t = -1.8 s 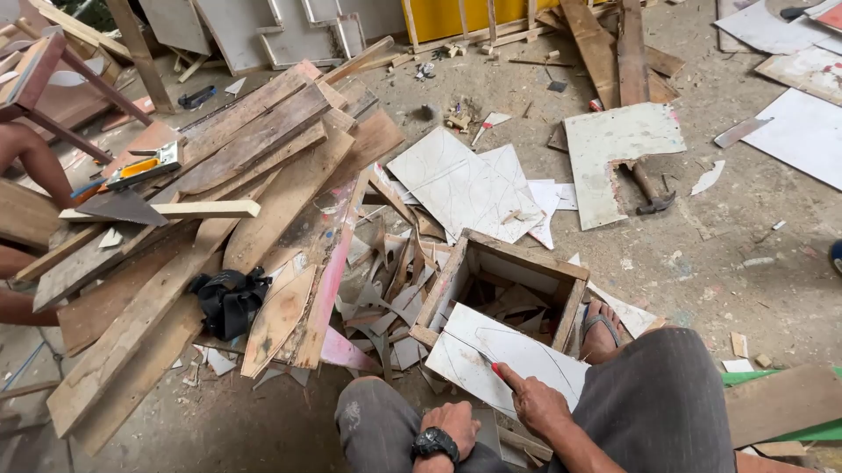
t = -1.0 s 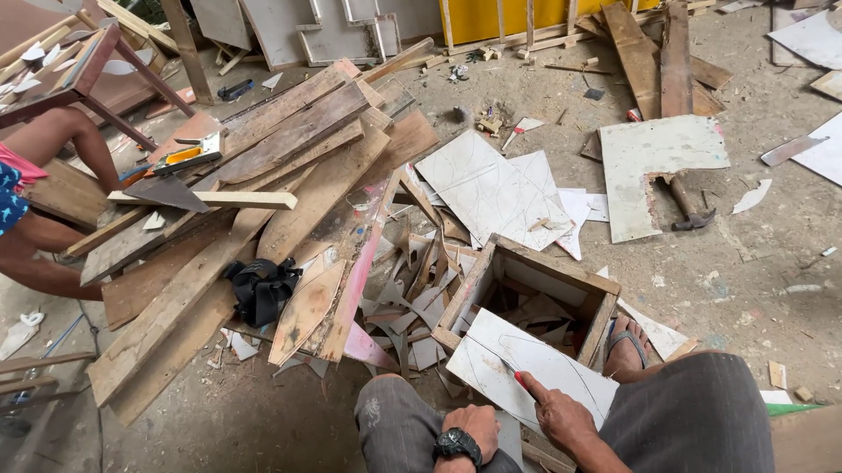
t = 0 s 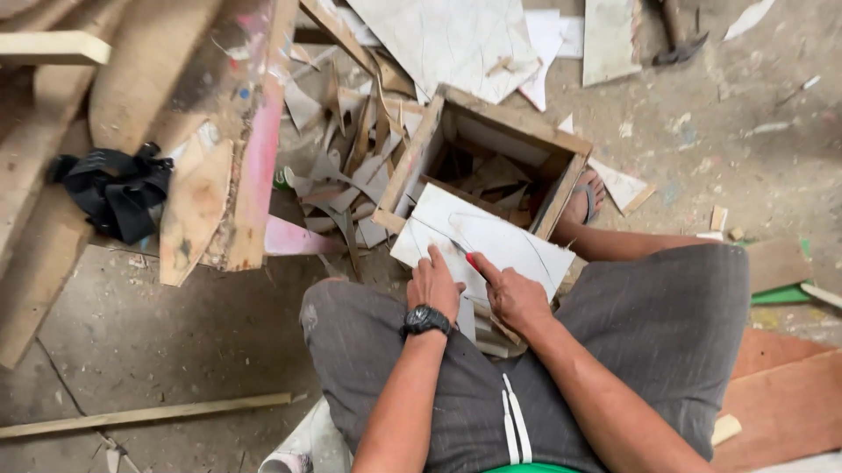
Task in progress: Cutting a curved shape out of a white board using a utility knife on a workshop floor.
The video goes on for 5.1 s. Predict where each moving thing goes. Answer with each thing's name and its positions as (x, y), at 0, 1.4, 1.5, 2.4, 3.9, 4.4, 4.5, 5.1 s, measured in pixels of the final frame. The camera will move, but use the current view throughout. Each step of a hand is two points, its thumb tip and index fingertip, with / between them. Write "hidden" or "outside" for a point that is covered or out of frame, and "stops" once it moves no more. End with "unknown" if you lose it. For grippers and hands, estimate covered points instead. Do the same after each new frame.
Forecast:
red-handled knife with a narrow saw blade: (471, 259) (489, 272) (473, 256) (474, 261) (508, 274) (486, 269) (497, 279) (473, 257)
right hand: (491, 283)/(475, 254) (514, 301)/(496, 275) (495, 283)/(478, 263) (496, 293)/(480, 265) (535, 308)/(512, 274) (511, 305)/(493, 275) (523, 319)/(501, 279) (492, 286)/(478, 262)

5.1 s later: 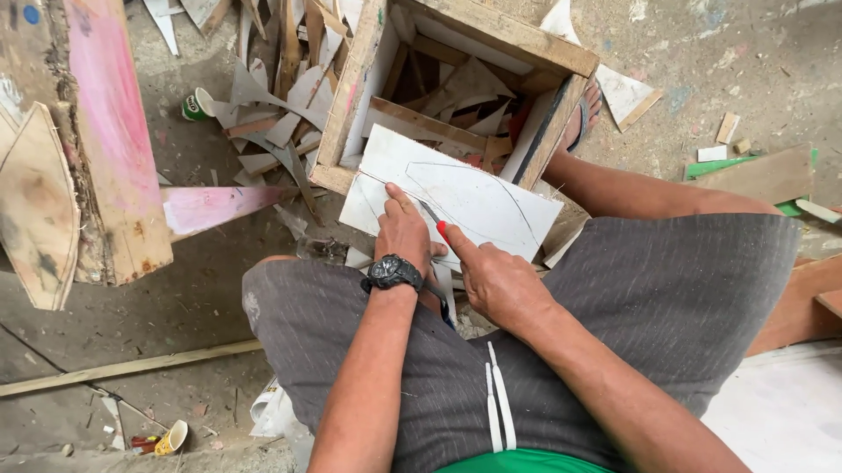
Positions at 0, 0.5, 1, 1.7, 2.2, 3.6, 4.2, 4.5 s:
red-handled knife with a narrow saw blade: (442, 227) (475, 271) (441, 230) (459, 257) (484, 275) (450, 234) (477, 267) (452, 236)
right hand: (466, 265)/(449, 231) (509, 322)/(486, 273) (465, 270)/(447, 234) (489, 306)/(462, 256) (516, 330)/(494, 272) (475, 275)/(455, 238) (511, 315)/(482, 270) (478, 276)/(460, 243)

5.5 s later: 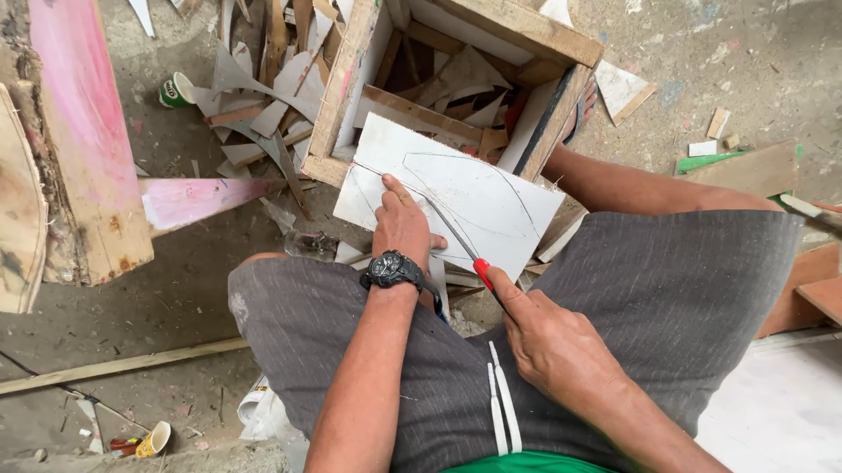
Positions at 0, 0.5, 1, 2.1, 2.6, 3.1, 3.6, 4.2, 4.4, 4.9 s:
red-handled knife with a narrow saw blade: (479, 264) (448, 229) (446, 228) (450, 236) (481, 267) (451, 236) (484, 280) (454, 237) stops
white board with curved pencil lines: (449, 200) (453, 198) (450, 199) (451, 200) (452, 204) (455, 202) (449, 203) (451, 210) (451, 213) (435, 216)
right hand: (508, 320)/(486, 263) (472, 272)/(457, 233) (471, 269)/(453, 234) (476, 278)/(456, 239) (520, 323)/(485, 265) (472, 281)/(461, 241) (517, 329)/(495, 279) (479, 280)/(462, 237) (481, 279)/(464, 235) (477, 274)/(457, 230)

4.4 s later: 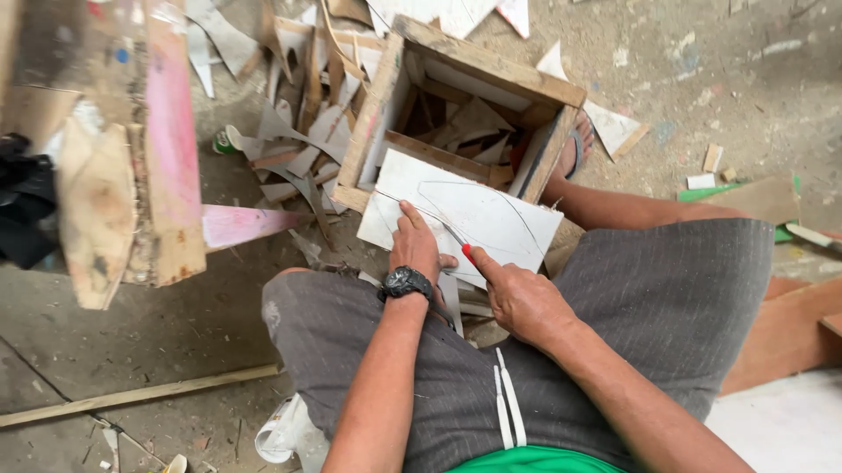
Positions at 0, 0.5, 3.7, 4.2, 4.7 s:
red-handled knife with a narrow saw blade: (467, 250) (462, 248) hidden hidden (449, 245)
white board with curved pencil lines: (459, 223) (388, 281) hidden hidden hidden

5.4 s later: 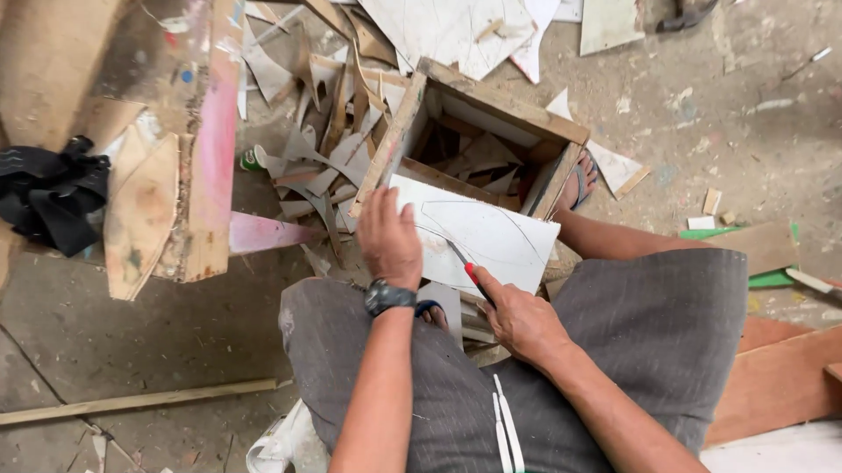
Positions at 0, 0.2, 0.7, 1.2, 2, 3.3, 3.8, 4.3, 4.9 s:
red-handled knife with a narrow saw blade: (468, 268) (467, 268) (471, 272) (488, 290) (465, 265) (501, 315) (479, 290) (476, 285) (500, 317)
white board with curved pencil lines: (463, 240) (455, 194) (443, 177) (437, 188) stops
left hand: (406, 205)/(395, 189) (425, 202)/(408, 185) (439, 197)/(426, 177) (439, 197)/(432, 185) stops
right hand: (486, 309)/(474, 268) (486, 310)/(473, 269) (491, 313)/(476, 269) (517, 336)/(493, 289) (486, 308)/(468, 264) (532, 364)/(507, 311) (504, 340)/(486, 290) (500, 332)/(482, 284) (525, 368)/(503, 313)

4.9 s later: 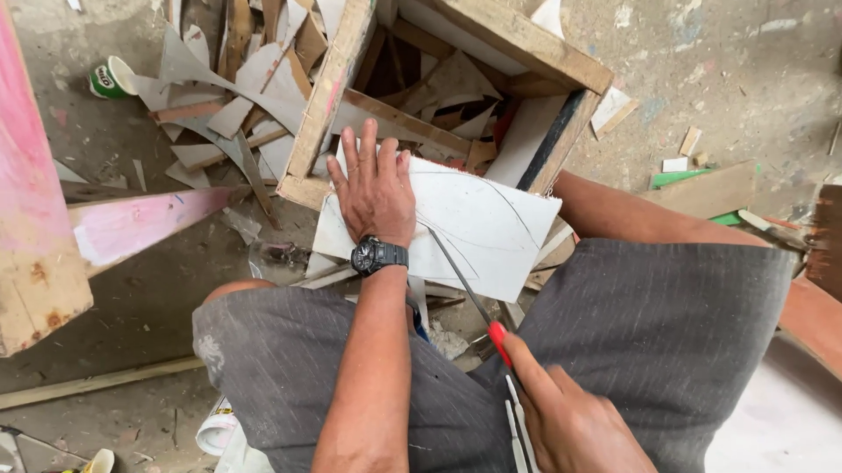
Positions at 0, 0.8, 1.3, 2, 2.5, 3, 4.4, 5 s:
red-handled knife with a narrow saw blade: (495, 328) (492, 322) (476, 290) (471, 286) (504, 334) (465, 272) (466, 270) (505, 328)
left hand: (403, 153)/(393, 142) (402, 154)/(393, 143) (406, 152)/(395, 139) (415, 157)/(407, 150) stops
right hand: (527, 392)/(500, 326) (522, 393)/(498, 322) (512, 346)/(483, 290) (505, 345)/(477, 285) (538, 399)/(517, 329) (502, 329)/(470, 272) (499, 325)/(472, 270) (540, 393)/(513, 327)

